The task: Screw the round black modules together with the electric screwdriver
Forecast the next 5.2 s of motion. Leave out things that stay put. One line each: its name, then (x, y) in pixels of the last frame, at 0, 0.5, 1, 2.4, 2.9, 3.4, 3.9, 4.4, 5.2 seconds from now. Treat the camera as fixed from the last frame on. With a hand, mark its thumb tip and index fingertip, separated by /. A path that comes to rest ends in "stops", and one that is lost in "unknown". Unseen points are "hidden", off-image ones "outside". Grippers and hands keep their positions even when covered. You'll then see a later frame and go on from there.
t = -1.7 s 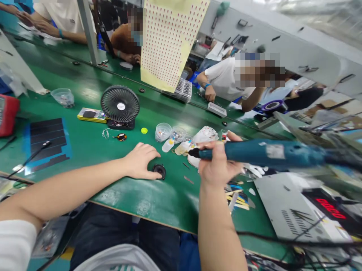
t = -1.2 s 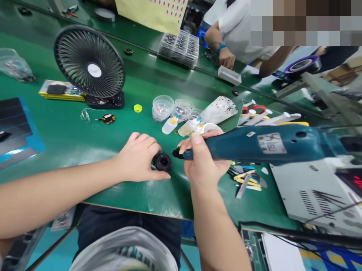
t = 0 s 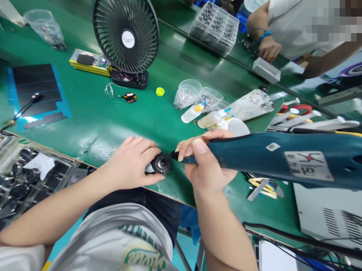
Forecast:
teal electric screwdriver: (273, 157) (267, 154) (256, 146) (257, 143) (242, 137) (281, 154) (263, 148) (259, 146) (262, 148)
round black module: (162, 163) (161, 163) (162, 163) (162, 162) (161, 163) (154, 157) (156, 157) (157, 157) (154, 154)
left hand: (162, 173)/(159, 154) (163, 174)/(159, 154) (163, 175)/(159, 154) (164, 176)/(159, 154) (164, 175)/(159, 154) (164, 169)/(154, 145) (157, 164)/(158, 148) (159, 164)/(159, 149) (160, 162)/(153, 147)
right hand: (191, 137)/(206, 136) (190, 138)/(205, 136) (175, 137)/(192, 136) (175, 136)/(195, 131) (161, 136)/(177, 136) (191, 136)/(214, 136) (182, 136)/(203, 132) (175, 135)/(195, 137) (178, 138)/(198, 134)

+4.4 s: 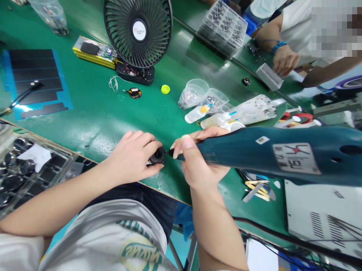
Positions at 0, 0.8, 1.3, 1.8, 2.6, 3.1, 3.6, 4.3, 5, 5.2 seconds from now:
teal electric screwdriver: (266, 151) (269, 153) (264, 155) (275, 156) (219, 137) (216, 139) (212, 140) (247, 138) (255, 144) (258, 142)
round black module: (158, 155) (155, 152) (156, 152) (154, 152) (111, 107) stops
round black module: hidden hidden hidden hidden hidden outside (9, 175) (152, 146) (157, 149) (158, 148)
left hand: (159, 162)/(160, 147) (160, 160)/(154, 145) (161, 160)/(155, 145) (159, 160)/(154, 145) (26, 98)/outside (8, 172)/outside (22, 171)/(15, 176) (156, 152)/(152, 128) (162, 152)/(162, 136) (163, 152)/(162, 135)
right hand: (181, 135)/(200, 137) (183, 137)/(204, 135) (179, 137)/(196, 136) (186, 136)/(206, 136) (185, 125)/(208, 123) unknown

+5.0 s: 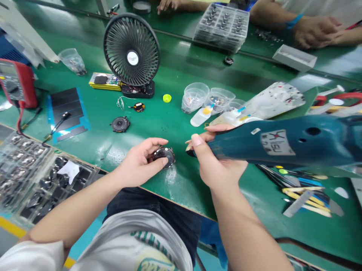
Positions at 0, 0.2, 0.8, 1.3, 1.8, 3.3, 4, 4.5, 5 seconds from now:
teal electric screwdriver: (266, 142) (268, 140) (263, 148) (259, 156) (256, 157) (239, 161) (238, 176) (329, 139) (302, 165)
round black module: (163, 157) (163, 156) (175, 156) (173, 158) (173, 157) (168, 156) (166, 158) (167, 167) (169, 170)
left hand: (168, 160)/(168, 144) (168, 160)/(166, 144) (182, 156)/(176, 135) (179, 161)/(174, 139) (173, 147)/(174, 141) (170, 136)/(161, 145) (170, 149)/(176, 147) (167, 177)/(177, 172) (170, 185)/(171, 166)
right hand: (192, 134)/(204, 128) (193, 134)/(207, 128) (188, 158)/(193, 144) (185, 159)/(192, 146) (181, 155)/(189, 148) (174, 153)/(186, 147) (172, 160)/(183, 152) (229, 127)/(236, 123) (198, 143)/(215, 144)

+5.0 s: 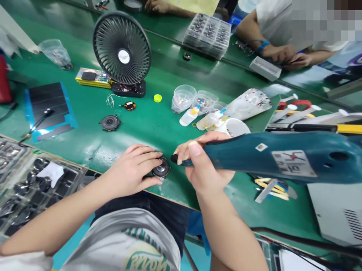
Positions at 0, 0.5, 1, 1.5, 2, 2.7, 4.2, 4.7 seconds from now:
teal electric screwdriver: (266, 156) (252, 147) (244, 151) (243, 151) (234, 148) (228, 143) (255, 153) (246, 147)
left hand: (161, 181)/(162, 163) (161, 179)/(162, 163) (161, 180)/(161, 164) (161, 179)/(161, 164) (161, 178)/(162, 163) (162, 181)/(160, 164) (161, 171)/(157, 153) (161, 171)/(157, 153)
right hand: (187, 140)/(201, 141) (179, 140)/(194, 136) (169, 144)/(183, 142) (171, 139)/(189, 137) (162, 141)/(178, 138) (154, 144)/(168, 132) (178, 142)/(196, 138) (174, 140)/(188, 136)

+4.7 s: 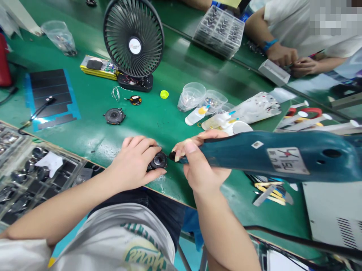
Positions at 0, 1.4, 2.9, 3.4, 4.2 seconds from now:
teal electric screwdriver: (263, 153) (263, 156) (271, 160) (264, 153) (259, 143)

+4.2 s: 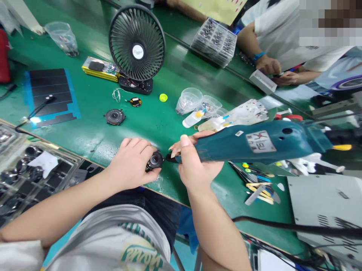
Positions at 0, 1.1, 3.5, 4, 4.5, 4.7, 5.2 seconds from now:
teal electric screwdriver: (249, 144) (261, 144) (225, 140) (212, 138) (202, 137) (234, 143) (239, 144)
round black module: (155, 160) (151, 156) (104, 132) stops
round black module: hidden hidden hidden (179, 102) (173, 129) (184, 132) (184, 133)
left hand: (156, 165)/(154, 154) (153, 160)/(150, 146) unknown
right hand: (180, 135)/(195, 137) (205, 130)/(218, 131) (179, 134)/(189, 132) unknown

